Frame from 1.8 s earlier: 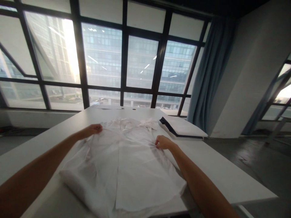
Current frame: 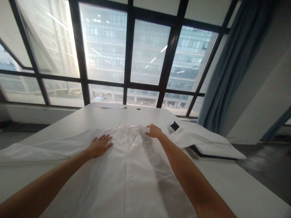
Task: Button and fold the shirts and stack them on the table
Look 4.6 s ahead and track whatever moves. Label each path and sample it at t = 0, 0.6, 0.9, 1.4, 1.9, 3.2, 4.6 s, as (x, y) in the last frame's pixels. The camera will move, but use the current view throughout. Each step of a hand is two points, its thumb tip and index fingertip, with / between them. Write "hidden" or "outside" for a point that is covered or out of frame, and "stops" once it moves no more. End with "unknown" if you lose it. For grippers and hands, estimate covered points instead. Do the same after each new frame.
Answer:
white long-sleeved button shirt: (126, 170) (129, 163) (127, 163) (126, 168) (127, 173) (128, 174) (127, 175)
left hand: (111, 144)/(112, 138) (130, 126)/(125, 125) (124, 126)/(124, 126) (123, 141)/(120, 142) (130, 138)/(127, 141) (127, 138)/(124, 142) (127, 138)/(127, 141)
right hand: (146, 133)/(147, 128) (145, 122)/(145, 122) (138, 120)/(139, 116) (125, 141)/(129, 141) (129, 138)/(128, 141) (130, 138)/(128, 140) (130, 139)/(129, 143)

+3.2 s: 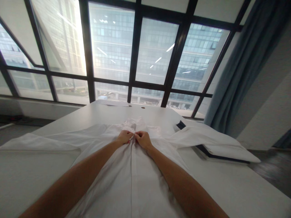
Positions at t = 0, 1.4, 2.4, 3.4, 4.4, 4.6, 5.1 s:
white long-sleeved button shirt: (133, 170) (132, 171) (131, 163) (132, 158) (133, 159) stops
left hand: (132, 134)/(130, 137) (133, 134)/(133, 137) (130, 130)/(131, 132) (134, 125)/(133, 130) stops
right hand: (135, 135)/(133, 137) (135, 136)/(134, 139) (133, 126)/(136, 126) (137, 126)/(137, 129) stops

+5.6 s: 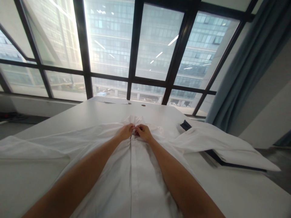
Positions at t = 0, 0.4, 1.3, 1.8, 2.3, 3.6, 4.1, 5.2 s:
left hand: (133, 127)/(134, 131) (134, 128)/(134, 131) (133, 123)/(133, 128) (127, 126)/(128, 124) (123, 120)/(123, 113) (122, 112)/(123, 115) (125, 121)/(127, 114) (120, 122)/(124, 124)
right hand: (135, 127)/(135, 131) (135, 128)/(136, 131) (140, 119)/(141, 124) (149, 134)/(146, 132) (147, 125)/(147, 125) (152, 129)/(150, 119) (149, 123)/(151, 117) (142, 126)/(139, 122)

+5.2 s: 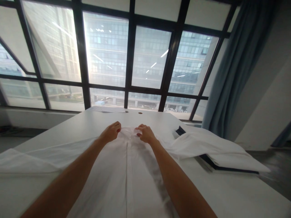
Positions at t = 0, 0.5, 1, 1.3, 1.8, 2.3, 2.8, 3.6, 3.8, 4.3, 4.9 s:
left hand: (116, 131)/(120, 133) (120, 133)/(122, 130) (121, 132)/(121, 131) (117, 130)/(119, 131) (122, 132)/(122, 131) (118, 131)/(121, 131) (118, 126)/(120, 125) (122, 128)/(119, 126) (121, 128)/(116, 131) (126, 127)/(128, 121) (120, 122)/(122, 125)
right hand: (138, 134)/(135, 130) (141, 128)/(138, 128) (141, 128)/(139, 128) (138, 132)/(139, 127) (140, 129)/(138, 130) (142, 132)/(141, 133) (141, 133)/(139, 130) (143, 130)/(143, 124) (144, 129)/(143, 127) (128, 130)/(129, 133) (133, 133)/(131, 132)

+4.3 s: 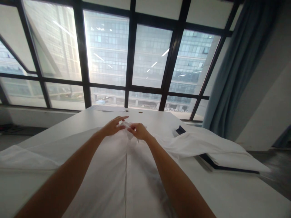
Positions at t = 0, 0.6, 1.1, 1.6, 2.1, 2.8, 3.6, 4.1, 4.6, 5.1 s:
white long-sleeved button shirt: (128, 170) (128, 170) (127, 169) (126, 172) (129, 165) (126, 184) (121, 196) (122, 186) (124, 178) (121, 187)
left hand: (126, 126)/(128, 119) (121, 121)/(122, 123) (120, 128)/(119, 125) (118, 133)/(116, 130) (118, 136)/(114, 130) (112, 160)/(114, 151) (56, 181)/(62, 181) (50, 141)/(46, 148) (55, 126)/(51, 130) (96, 158)/(92, 145)
right hand: (129, 129)/(130, 132) (133, 132)/(132, 130) (144, 129)/(143, 126) (139, 135)/(141, 131) (143, 137)/(150, 132) (139, 158)/(144, 150) (142, 180)/(148, 166) (142, 177)/(148, 167) (145, 170)/(150, 164) (148, 171)/(151, 166)

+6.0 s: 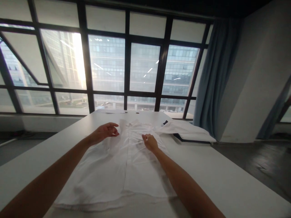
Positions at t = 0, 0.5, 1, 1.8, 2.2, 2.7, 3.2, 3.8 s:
white long-sleeved button shirt: (125, 154) (125, 156) (128, 147) (130, 148) (125, 154) (126, 154) (129, 152) (131, 155)
left hand: (112, 127)/(114, 124) (109, 134)/(107, 135) unknown
right hand: (142, 135)/(143, 138) (125, 158)/(133, 162) (134, 151)/(133, 155) (136, 143)/(140, 152) (144, 188)/(139, 173) (158, 167)/(157, 169) (151, 162)/(151, 162) (151, 153)/(150, 148)

